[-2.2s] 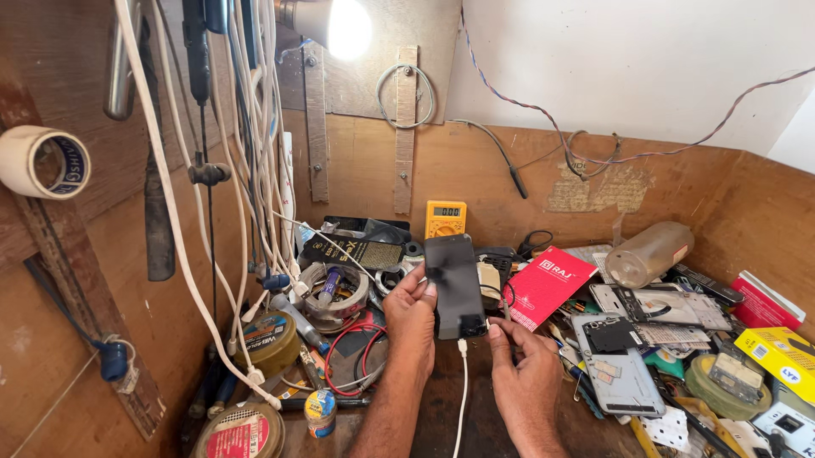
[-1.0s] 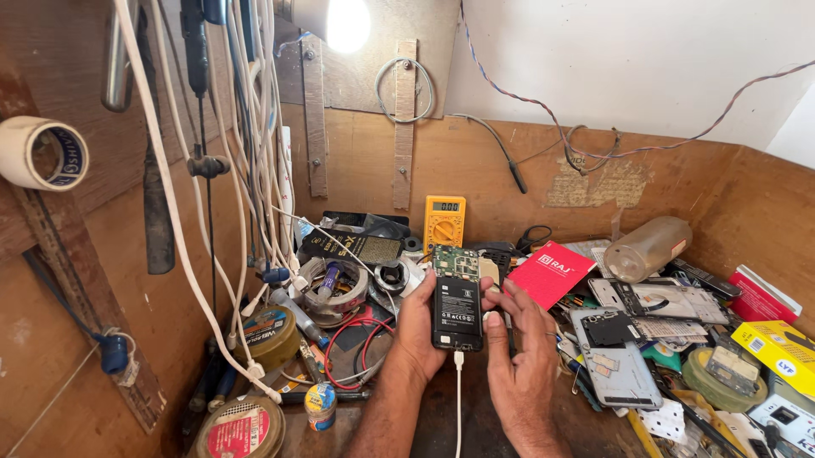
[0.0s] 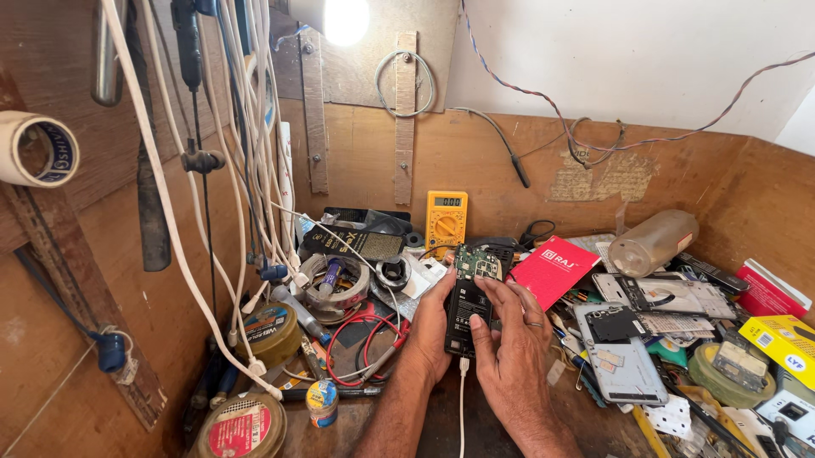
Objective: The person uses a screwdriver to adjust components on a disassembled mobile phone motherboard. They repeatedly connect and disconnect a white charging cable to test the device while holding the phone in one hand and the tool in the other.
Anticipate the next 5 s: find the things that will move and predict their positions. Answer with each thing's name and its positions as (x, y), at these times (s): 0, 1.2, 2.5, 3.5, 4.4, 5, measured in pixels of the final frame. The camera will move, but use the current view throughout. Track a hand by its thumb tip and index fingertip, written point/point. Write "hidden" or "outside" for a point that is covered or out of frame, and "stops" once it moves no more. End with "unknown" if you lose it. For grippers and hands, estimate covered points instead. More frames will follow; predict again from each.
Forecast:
disassembled black mobile phone: (472, 303) (474, 305) (471, 304) (448, 294) (426, 277) (429, 271)
white charging cable: (461, 407) (460, 409) (461, 410) (465, 401) (462, 405) (466, 389)
left hand: (449, 271)/(477, 274) (457, 274)/(485, 285) (449, 273)/(476, 276) (417, 268)/(465, 264) (384, 259)/(437, 252) (385, 248)/(443, 243)
right hand: (475, 318)/(486, 284) (483, 319)/(488, 287) (485, 324)/(478, 289) (484, 313)/(493, 316) (452, 332)/(446, 362) (475, 320)/(462, 319)

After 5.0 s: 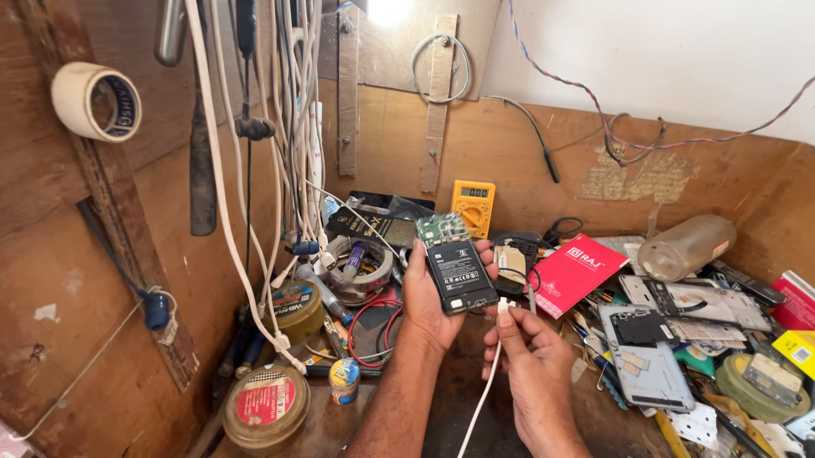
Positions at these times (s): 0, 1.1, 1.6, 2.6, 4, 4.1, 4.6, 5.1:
disassembled black mobile phone: (456, 263) (470, 264) (475, 270) (476, 270) (482, 277) stops
white charging cable: (488, 384) (518, 388) (519, 398) (514, 396) (516, 398) stops
left hand: (412, 237)/(472, 236) (420, 243)/(471, 246) (435, 249)/(481, 245) (444, 243)/(470, 250) (483, 278)/(478, 263) (483, 278)/(476, 263) (480, 279)/(473, 261) (485, 283)/(480, 260)
right hand: (501, 315)/(487, 314) (518, 310)/(519, 302) (512, 311)/(512, 304) (514, 311)/(508, 313) (516, 314)/(524, 305) (516, 315)/(521, 305) (507, 324)/(512, 318) (509, 327)/(512, 321)

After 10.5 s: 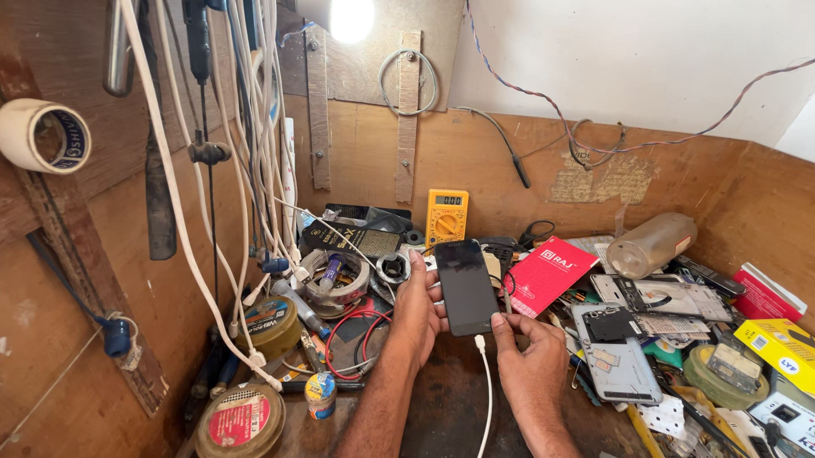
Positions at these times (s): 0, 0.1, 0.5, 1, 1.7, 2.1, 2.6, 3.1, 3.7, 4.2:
disassembled black mobile phone: (466, 288) (466, 288) (467, 288) (467, 283) (453, 284) (444, 285) (467, 296) (470, 302) (463, 298) (435, 280)
white charging cable: (489, 394) (489, 395) (490, 396) (487, 395) (475, 398) (446, 390) (442, 400) (440, 405) (443, 402) (436, 384)
left hand: (411, 254)/(460, 270) (409, 255)/(458, 270) (419, 259)/(457, 271) (453, 269)/(466, 266) (468, 288)/(471, 278) (422, 268)/(456, 268) (443, 273)/(475, 275) (447, 276)/(472, 279) (438, 269)/(483, 278) (402, 258)/(455, 255)
right hand: (496, 319)/(505, 322) (496, 319)/(505, 323) (496, 319)/(505, 323) (493, 319)/(504, 317) (464, 326)/(479, 317) (477, 316)/(492, 301) (483, 308)/(495, 284) (472, 313)/(481, 282) (504, 315)/(511, 310) (449, 333)/(457, 366)

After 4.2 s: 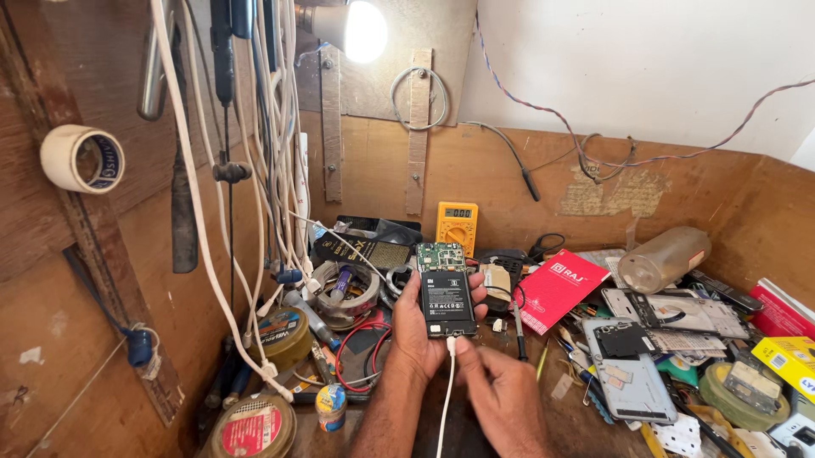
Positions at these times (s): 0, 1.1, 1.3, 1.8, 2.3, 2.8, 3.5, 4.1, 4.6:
disassembled black mobile phone: (446, 290) (448, 287) (432, 276) (432, 274) (432, 283) (417, 333) (468, 310) (458, 316) (459, 316)
white charging cable: (448, 394) (461, 400) (457, 412) (469, 399) (409, 432) (399, 259) (361, 256) stops
small yellow-green screwdriver: (541, 361) (541, 361) (541, 361) hidden hidden hidden hidden hidden (568, 336)
left hand: (413, 268)/(465, 266) (417, 269)/(465, 266) (399, 261)/(447, 254) (396, 255)/(444, 253) (385, 252)/(456, 258) (384, 307)/(434, 307) (429, 283)/(483, 288) (419, 293)/(471, 290) (430, 299)/(469, 291)
right hand: (460, 343)/(468, 376) (466, 345)/(463, 380) (460, 356)/(459, 388) (492, 332)/(477, 350) (468, 291)/(449, 289) (419, 262)/(414, 263) (534, 353)/(554, 357) (582, 337)/(593, 336) (565, 326)/(578, 304)

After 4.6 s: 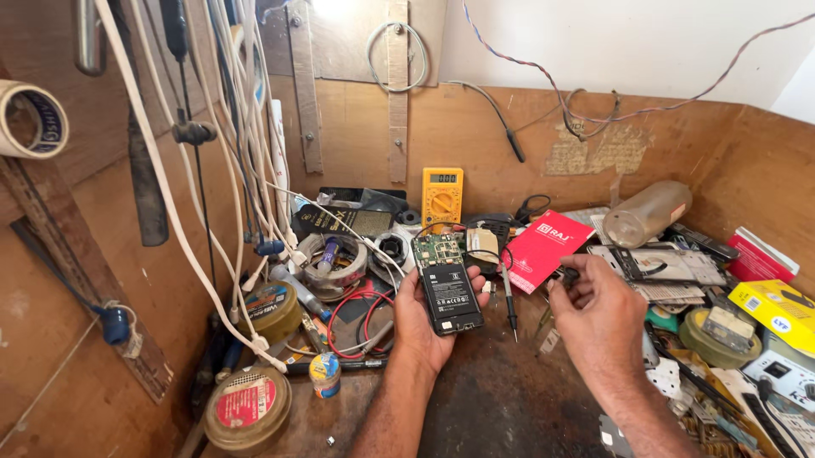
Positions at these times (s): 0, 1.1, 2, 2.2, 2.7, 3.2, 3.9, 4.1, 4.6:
small yellow-green screwdriver: (555, 295) (477, 290) (468, 290) (460, 289) stops
right hand: (552, 286)/(565, 263) (471, 293)/(496, 255) (454, 299)/(479, 259) (454, 303)/(472, 258) (442, 306)/(464, 256) (454, 299)/(474, 250) (460, 285)/(472, 242) (450, 288)/(468, 243) (461, 282)/(467, 240)

